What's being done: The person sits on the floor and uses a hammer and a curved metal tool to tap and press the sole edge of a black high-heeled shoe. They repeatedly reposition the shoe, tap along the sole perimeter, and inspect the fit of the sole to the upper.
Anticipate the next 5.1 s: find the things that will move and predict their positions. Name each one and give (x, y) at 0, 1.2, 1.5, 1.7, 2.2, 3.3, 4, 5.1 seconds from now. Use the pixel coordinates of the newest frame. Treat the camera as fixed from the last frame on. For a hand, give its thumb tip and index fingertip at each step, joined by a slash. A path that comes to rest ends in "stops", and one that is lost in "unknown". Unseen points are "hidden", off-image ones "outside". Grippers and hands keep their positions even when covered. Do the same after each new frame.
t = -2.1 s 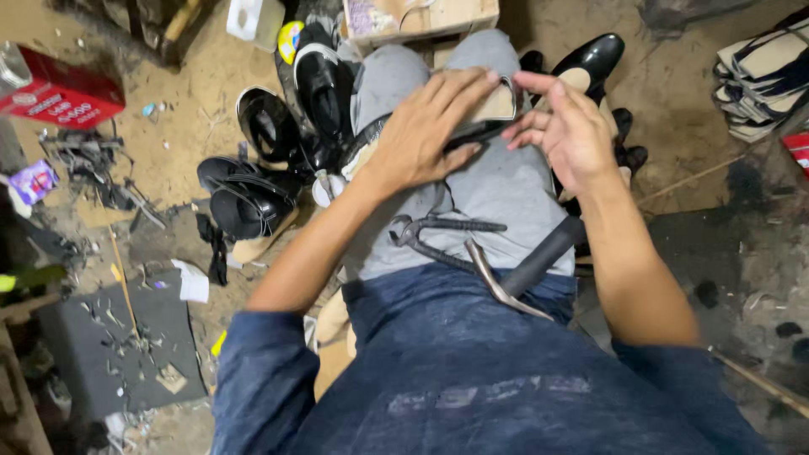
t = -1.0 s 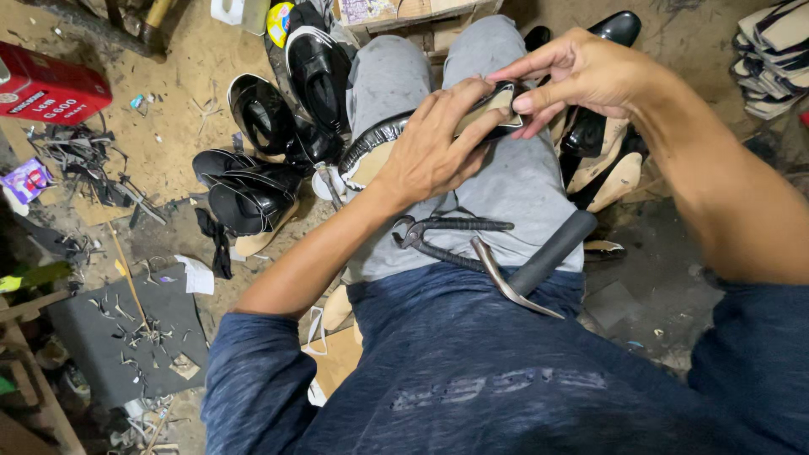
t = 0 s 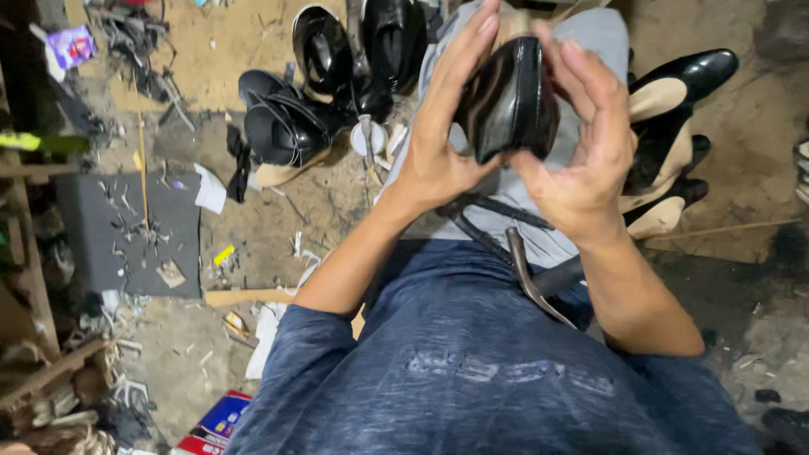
black glossy shoe on a wooden last: (511, 91) (584, 44) (626, 40) (662, 22) (606, 66) (572, 69) (577, 85) (541, 109)
black-handled metal pincers: (478, 220) (631, 134) (708, 65) (685, 48) (696, 52) (616, 78) (618, 83) (466, 229)
left hand: (521, 134)/(484, 32) (628, 53)/outside (656, 34)/outside (658, 29)/outside (652, 20)/outside (627, 8)/outside (638, 18)/outside (598, 68)/outside
right hand: (499, 135)/(570, 50) (673, 118)/(663, 96) (697, 56)/(732, 57) (687, 33)/(728, 21) (717, 51)/(729, 52) (641, 68)/(671, 53) (642, 78)/(669, 59) (541, 217)/(550, 198)

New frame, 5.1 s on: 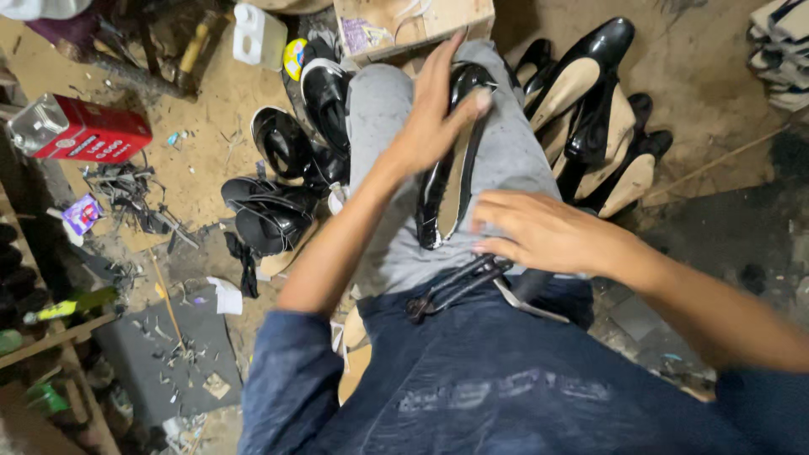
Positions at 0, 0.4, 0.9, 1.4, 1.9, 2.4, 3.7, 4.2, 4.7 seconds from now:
black glossy shoe on a wooden last: (453, 158) (425, 143) (421, 139) (412, 143) (418, 135) (412, 137) (380, 117) (341, 110) (337, 127)
black-handled metal pincers: (455, 286) (455, 286) (455, 286) (455, 286) (455, 286) (455, 286) (455, 286) (434, 263) (431, 266)
cobbler's hammer with curved head and black handle: (531, 286) (525, 299) (578, 156) (494, 112) (525, 73) (467, 102) (438, 268) (389, 241) (389, 241)
left hand: (485, 109)/(461, 42) (458, 143)/(453, 59) (453, 136)/(450, 62) (454, 131)/(452, 57) (445, 126)/(444, 59) (443, 127)/(438, 62) (412, 113)/(374, 28) (376, 130)/(277, 68) (372, 146)/(285, 94)
right hand: (485, 256)/(490, 234) (555, 309)/(523, 278) (565, 166)/(571, 117) (502, 129)/(513, 108) (515, 96)/(519, 113) (486, 117)/(499, 99) (474, 192)/(492, 200) (415, 256)/(420, 238) (413, 287)/(416, 271)

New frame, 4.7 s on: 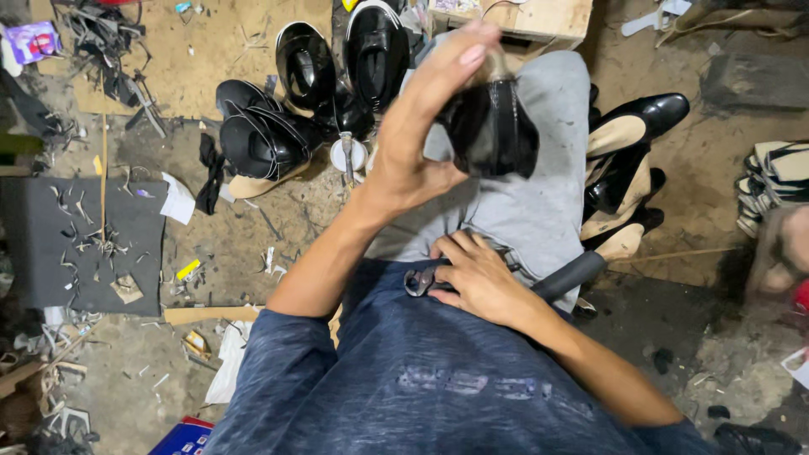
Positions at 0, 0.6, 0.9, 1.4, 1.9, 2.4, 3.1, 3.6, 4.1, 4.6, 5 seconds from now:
black glossy shoe on a wooden last: (490, 116) (447, 36) (468, 79) (452, 97) (435, 118) (439, 134) (449, 146) (441, 147) (489, 97) (491, 98) (485, 89)
black-handled metal pincers: (442, 278) (486, 168) (481, 169) (474, 180) (464, 169) (451, 170) (455, 188) (432, 199) (444, 204) stops
cobbler's hammer with curved head and black handle: (559, 282) (559, 282) (559, 282) (559, 282) (559, 282) (559, 282) (559, 282) (559, 282) (524, 282) (540, 242) (537, 171)
left hand: (499, 150)/(475, 56) outside (420, 4)/(454, 40) (379, 2)/(427, 57) (379, 51)/(413, 69) (419, 126)/(434, 98) (425, 149)/(446, 113) (410, 147)/(429, 102) (435, 91)/(429, 37) (450, 117)/(419, 49) (447, 113)/(416, 49)
right hand: (434, 299)/(443, 283) (469, 194)/(476, 188) (469, 186)/(459, 174) (474, 202)/(459, 187) (444, 178)/(453, 171) (440, 190)/(461, 174) (438, 211)/(448, 200) (429, 241)/(435, 217) (529, 301)/(538, 259) (539, 264)/(530, 237) (492, 124)/(491, 133)

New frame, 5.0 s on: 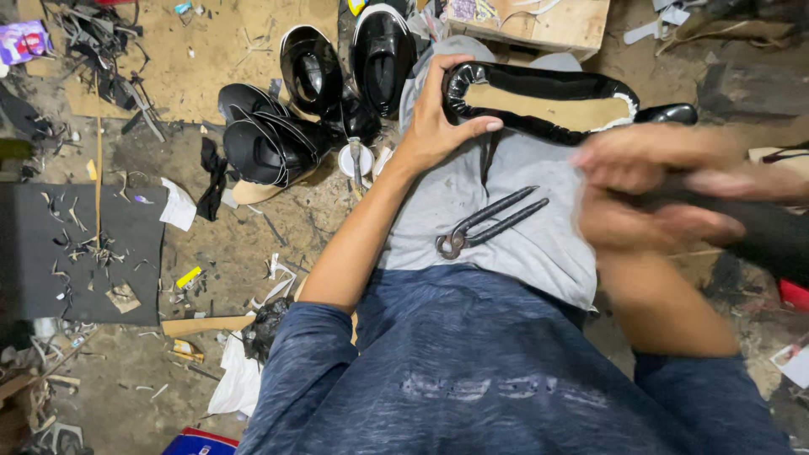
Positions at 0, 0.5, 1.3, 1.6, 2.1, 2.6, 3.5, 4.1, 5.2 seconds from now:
black glossy shoe on a wooden last: (538, 102) (539, 88) (526, 84) (526, 82) (522, 85) (524, 82) (531, 95) (556, 105) (525, 148)
cobbler's hammer with curved head and black handle: (708, 209) (499, 98) (531, 103) (521, 109) (540, 102) (529, 103) (569, 276) (726, 316) (726, 316)
left hand: (498, 126)/(468, 61) (488, 109)/(454, 45) (479, 112)/(447, 51) (479, 110)/(449, 51) (479, 112)/(445, 51) (477, 111)/(445, 51) (478, 116)/(457, 56) (514, 158)/(575, 66) (454, 50)/(543, 38)
right hand: (619, 152)/(592, 156) (493, 128)/(507, 108) (506, 128)/(518, 126) (499, 136)/(512, 124) (493, 119)/(508, 100) (512, 126)/(529, 105) (584, 255)/(578, 254) (569, 177)/(594, 159) (524, 245)/(565, 186)

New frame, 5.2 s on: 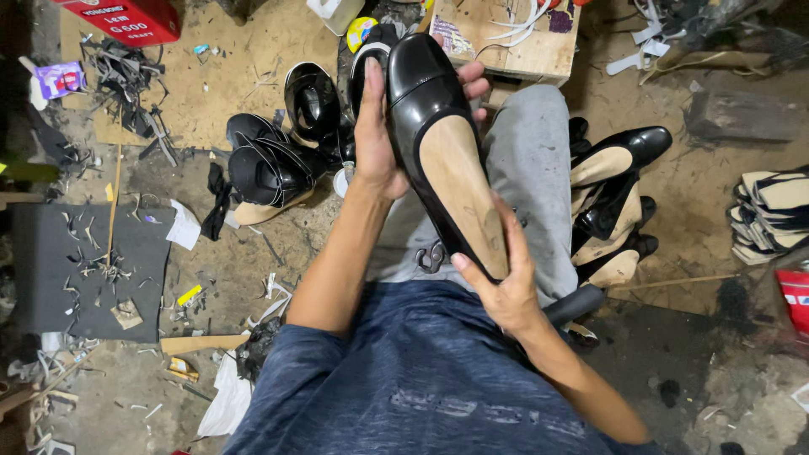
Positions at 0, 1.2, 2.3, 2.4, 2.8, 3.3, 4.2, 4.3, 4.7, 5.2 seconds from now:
black glossy shoe on a wooden last: (447, 158) (471, 165) (457, 123) (469, 140) (415, 70) (434, 83) (399, 73) (396, 72) (377, 63) (385, 93)
black-handled metal pincers: (436, 255) (436, 255) (436, 255) (436, 255) (469, 240) (496, 192) (511, 106) (553, 50) (524, 9) (527, 36)
left hand: (366, 66)/(452, 55) (441, 104)/(471, 102) (390, 93)/(451, 78) (378, 89)/(443, 64) (384, 42)/(388, 55) (445, 62)/(435, 44) (367, 22)/(369, 27) (367, 29)/(368, 28) (343, 31)/(348, 22) (320, 40)/(363, 20)
right hand: (457, 255)/(495, 197) (507, 217)/(458, 209) (490, 220)/(508, 172) (519, 214)/(493, 180) (455, 257)/(451, 232) (484, 184)/(476, 177) (497, 99)/(499, 106) (532, 23)/(535, 40) (516, 17)/outside (452, 132)/(424, 115)

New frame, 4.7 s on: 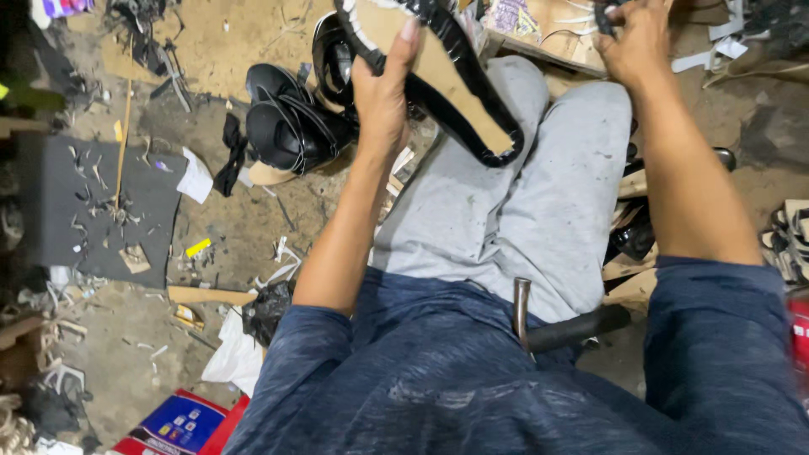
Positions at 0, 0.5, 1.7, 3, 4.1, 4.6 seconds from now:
black glossy shoe on a wooden last: (436, 73) (445, 121) (543, 178) (721, 293) (546, 180) (568, 136)
black-handled metal pincers: (607, 15) (604, 40) stops
left hand: (405, 35)/(409, 20) (379, 50)/(433, 32) (541, 166)/(539, 126) (494, 141)/(504, 113) (560, 73)/(563, 65) outside
right hand: (598, 27)/(608, 0) (516, 182)/(482, 146) (564, 232)/(519, 230) (707, 344)/(681, 298) (595, 155)/(599, 149) (584, 110)/(587, 107)

